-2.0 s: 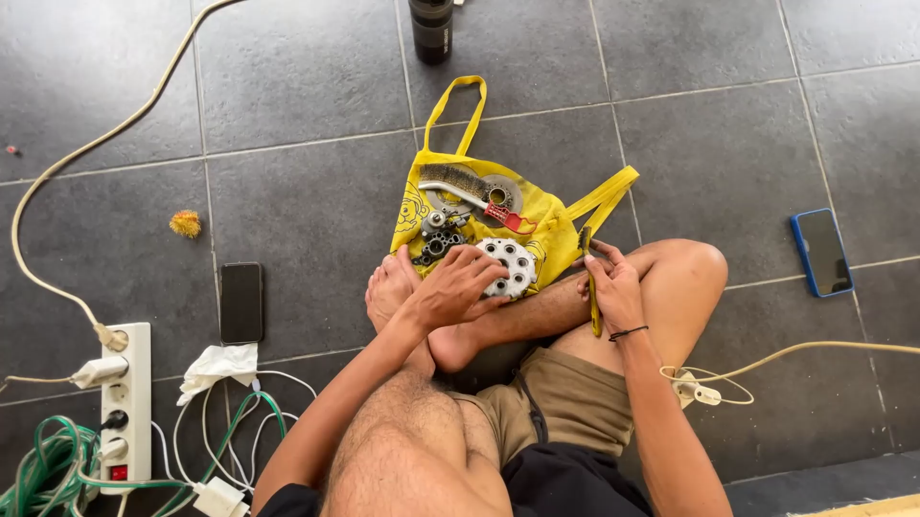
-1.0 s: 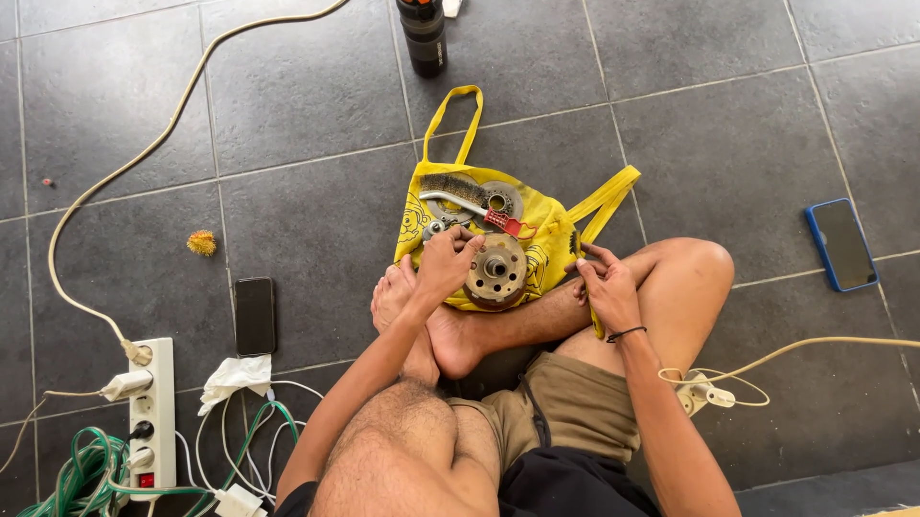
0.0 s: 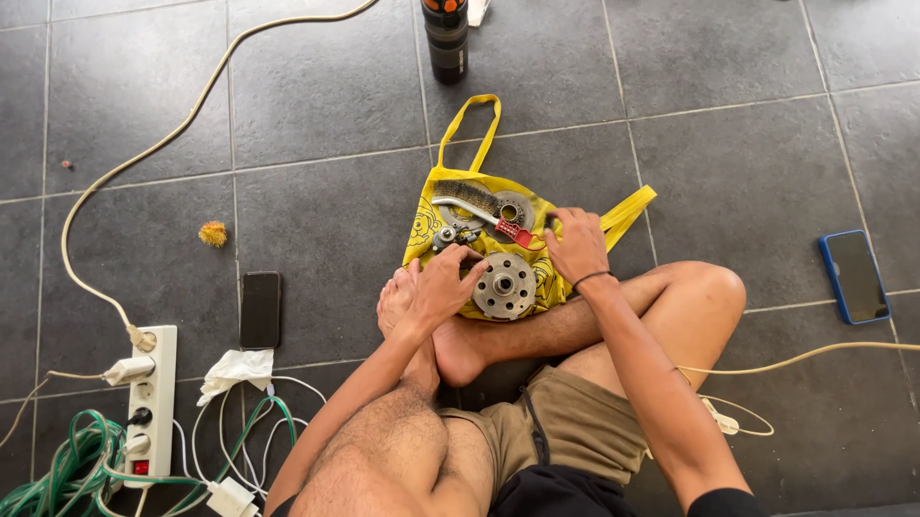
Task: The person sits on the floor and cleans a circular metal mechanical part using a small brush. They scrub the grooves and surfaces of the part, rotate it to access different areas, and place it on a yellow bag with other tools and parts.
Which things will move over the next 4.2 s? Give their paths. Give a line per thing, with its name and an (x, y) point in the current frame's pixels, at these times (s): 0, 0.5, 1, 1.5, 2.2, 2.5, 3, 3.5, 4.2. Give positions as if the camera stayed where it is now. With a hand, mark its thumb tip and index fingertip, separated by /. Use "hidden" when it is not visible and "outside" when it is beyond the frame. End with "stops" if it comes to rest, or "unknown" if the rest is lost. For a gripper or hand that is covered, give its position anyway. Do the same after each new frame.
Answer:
perforated metal disc with shaft: (505, 284) (502, 289) (502, 289) (502, 289) (502, 289) (503, 293) (459, 281) (429, 276) (418, 276)
metal disc with central gear: (512, 213) (510, 214) (538, 203) (515, 246) (521, 248) (536, 254) (513, 277) (515, 280) (485, 272)
left hand: (488, 258)/(480, 262) (458, 274)/(459, 270) (439, 235)/(437, 228) (480, 227)/(490, 217) (473, 234)/(484, 227) (524, 340)/(505, 243) (488, 311)/(443, 242) (457, 300)/(406, 244) (475, 305)/(464, 251)
right hand: (547, 230)/(548, 216) (514, 228)/(511, 203) (539, 215)/(560, 186) (498, 255)/(539, 225) (557, 247)/(552, 237) (576, 259)/(578, 244) (561, 285)/(571, 267) (560, 282)/(564, 269) (514, 284)/(517, 284)

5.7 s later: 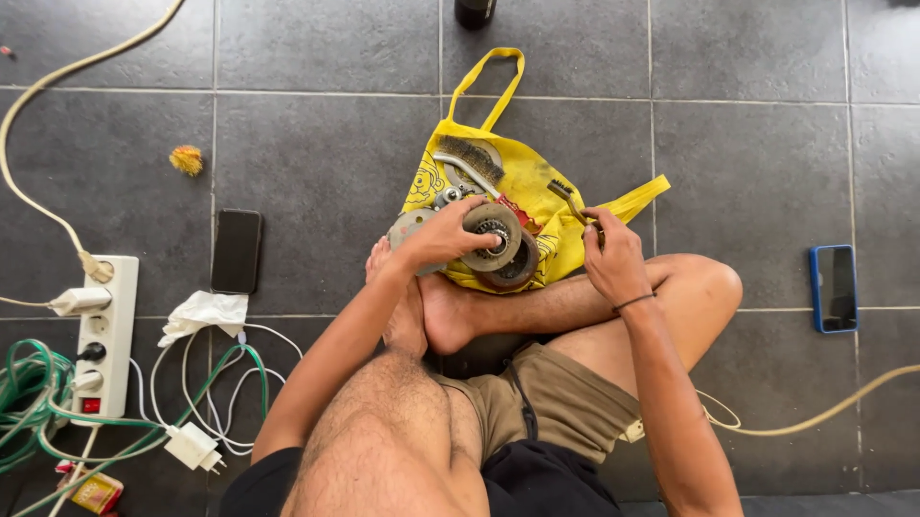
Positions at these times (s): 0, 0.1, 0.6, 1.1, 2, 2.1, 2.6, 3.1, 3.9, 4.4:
metal disc with central gear: (490, 237) (490, 236) (469, 254) (470, 265) (470, 261) (472, 260) (475, 248) (480, 238) stops
small yellow-handled brush: (576, 210) (571, 214) (538, 262) (497, 253) (516, 264) (509, 261) (523, 243) (510, 258) (521, 233) (492, 271)
left hand: (500, 243)/(497, 218) (503, 242)/(504, 217) (483, 249)/(475, 230) (484, 256)/(474, 236) (485, 255)/(468, 234) (487, 252)/(473, 233) (485, 251)/(474, 227) (488, 233)/(477, 217) (488, 222)/(480, 213) (488, 224)/(478, 216)
right hand: (591, 224)/(582, 210) (589, 234)/(575, 212) (556, 275)/(549, 271) (508, 266)/(498, 249) (532, 290)/(524, 270) (523, 286)/(514, 263) (542, 271)/(530, 248) (528, 287)/(517, 265) (536, 254)/(525, 232) (515, 304)/(502, 280)

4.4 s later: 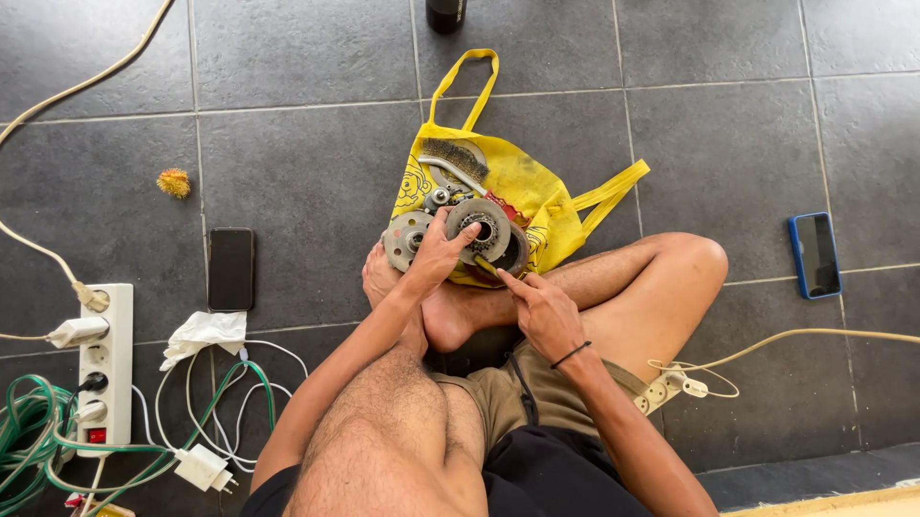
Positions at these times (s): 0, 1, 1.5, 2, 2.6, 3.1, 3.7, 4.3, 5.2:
metal disc with central gear: (477, 231) (479, 228) (478, 231) (485, 224) (512, 216) (482, 239) (482, 237) (477, 239) (472, 243)
small yellow-handled brush: (487, 266) (484, 260) (506, 239) (545, 238) (550, 171) (536, 217) (515, 217) (486, 276) (506, 256)
left hand: (480, 221)/(469, 214) (486, 227)/(454, 225) (486, 228)/(452, 224) (495, 230)/(478, 206) (518, 227)/(502, 190) (496, 236)/(480, 212) (493, 229)/(479, 212) (483, 229)/(463, 214) (478, 231)/(458, 219)
right hand: (513, 296)/(498, 274) (512, 291)/(491, 267) (522, 276)/(510, 247) (561, 267)/(552, 234) (537, 195)/(534, 196) (549, 231)/(546, 216) (536, 240)/(520, 220) (508, 304)/(491, 277) (527, 288)/(517, 262)

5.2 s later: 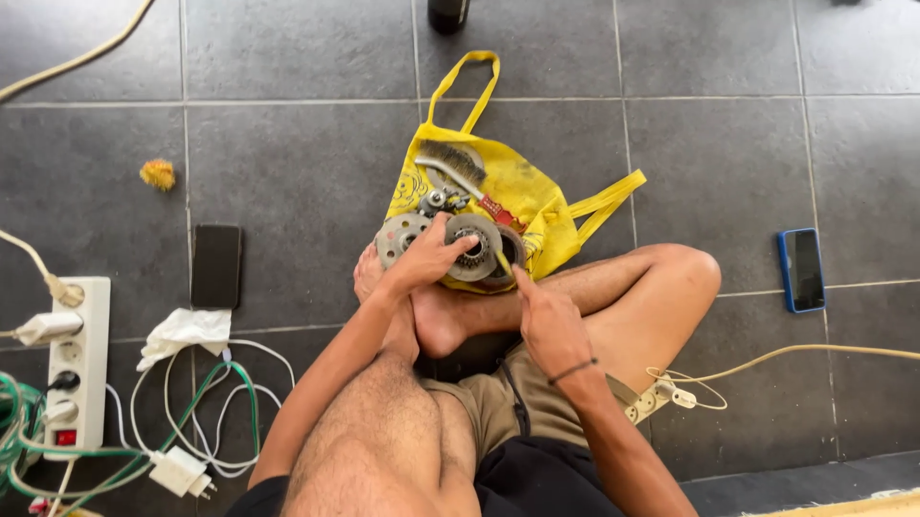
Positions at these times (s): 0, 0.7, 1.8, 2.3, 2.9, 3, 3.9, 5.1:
perforated metal disc with shaft: (402, 240) (402, 240) (402, 240) (402, 240) (402, 240) (402, 240) (407, 247) (430, 248)
metal disc with central gear: (470, 247) (473, 246) (471, 271) (478, 261) (484, 259) (484, 260) (286, 307) (398, 251)
small yellow-handled brush: (503, 261) (491, 233) (498, 250) (506, 243) (505, 220) (501, 223) (510, 198) (510, 198)
left hand: (477, 235)/(456, 222) (481, 234)/(465, 225) (486, 267)/(466, 224) (489, 266)/(463, 219) (497, 262)/(462, 237) (501, 264)/(466, 242) (257, 302)/(261, 294) (367, 236)/(379, 233)
right hand: (523, 294)/(513, 268) (512, 265)/(496, 233) (526, 280)/(505, 250) (535, 273)/(513, 244) (536, 237)/(509, 217) (525, 242)/(497, 218) (423, 273)/(413, 209) (448, 228)/(447, 216)

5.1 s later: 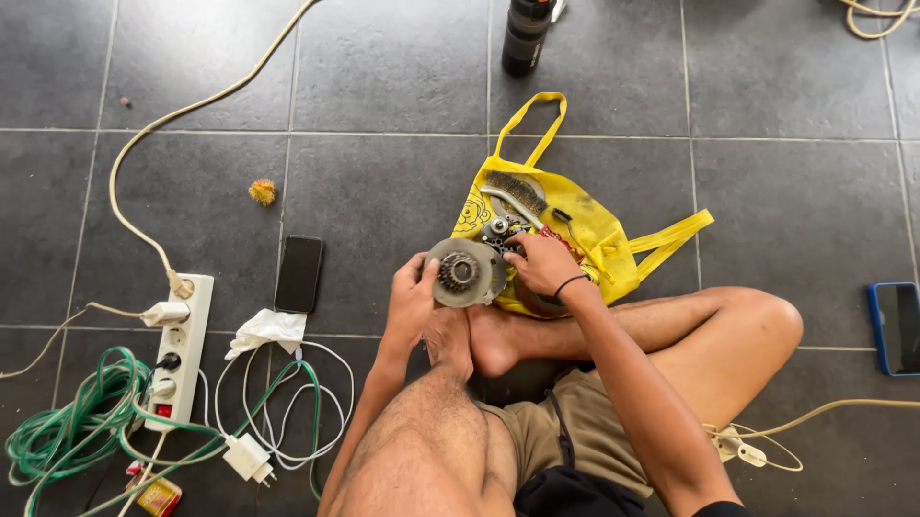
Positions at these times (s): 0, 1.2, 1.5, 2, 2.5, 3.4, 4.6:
metal disc with central gear: (460, 271) (481, 276) (480, 271) (445, 300) (417, 317) (263, 286) (408, 248)
flat metal ring plate: (517, 195) (517, 195) (517, 195) (517, 195) (514, 195) (554, 114) (705, 295)
left hand: (434, 256)/(445, 254) (463, 269)/(449, 264) (455, 258)/(453, 260) (372, 289)/(427, 252) (349, 299)/(409, 276) (202, 298)/(223, 250) (314, 210)/(389, 164)
right hand: (508, 254)/(507, 243) (502, 271)/(513, 253) (505, 265)/(503, 260) (486, 235)/(485, 238) (532, 183)/(538, 195) (580, 81)/(575, 83) (701, 337)/(671, 178)

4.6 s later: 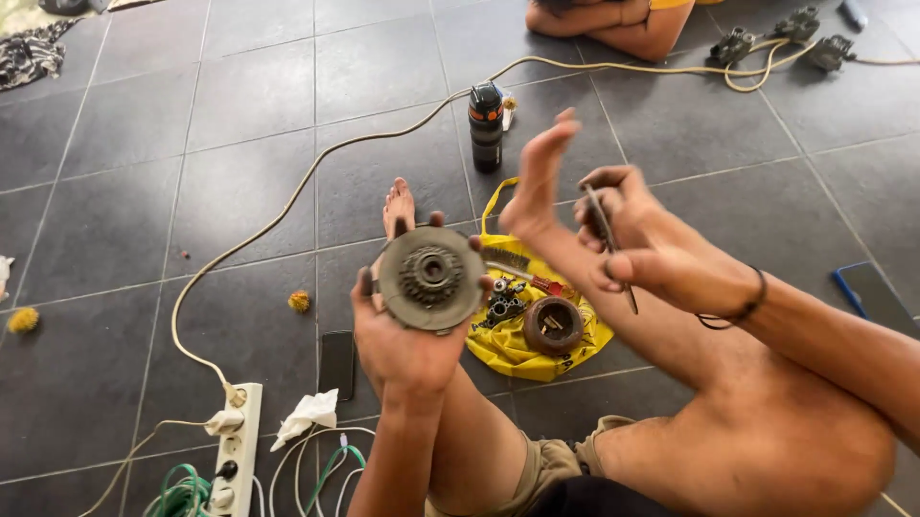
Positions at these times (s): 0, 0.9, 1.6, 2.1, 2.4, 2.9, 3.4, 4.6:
metal disc with central gear: (431, 277) (588, 259) (574, 307) (569, 314) stops
flat metal ring plate: (609, 247) (579, 259) (565, 305) (560, 310) stops
left hand: (367, 264)/(411, 224) (533, 233)/(583, 225) (526, 293)/(570, 275) (520, 298)/(559, 273) (521, 299)/(561, 276) (527, 302)/(566, 286) (527, 303)/(565, 288) (517, 303)/(563, 287)
right hand: (604, 262)/(580, 194) (569, 318)/(576, 199) (552, 351)/(557, 257) (551, 359)/(552, 265) (556, 366)/(552, 270) (556, 360)/(555, 268) stops

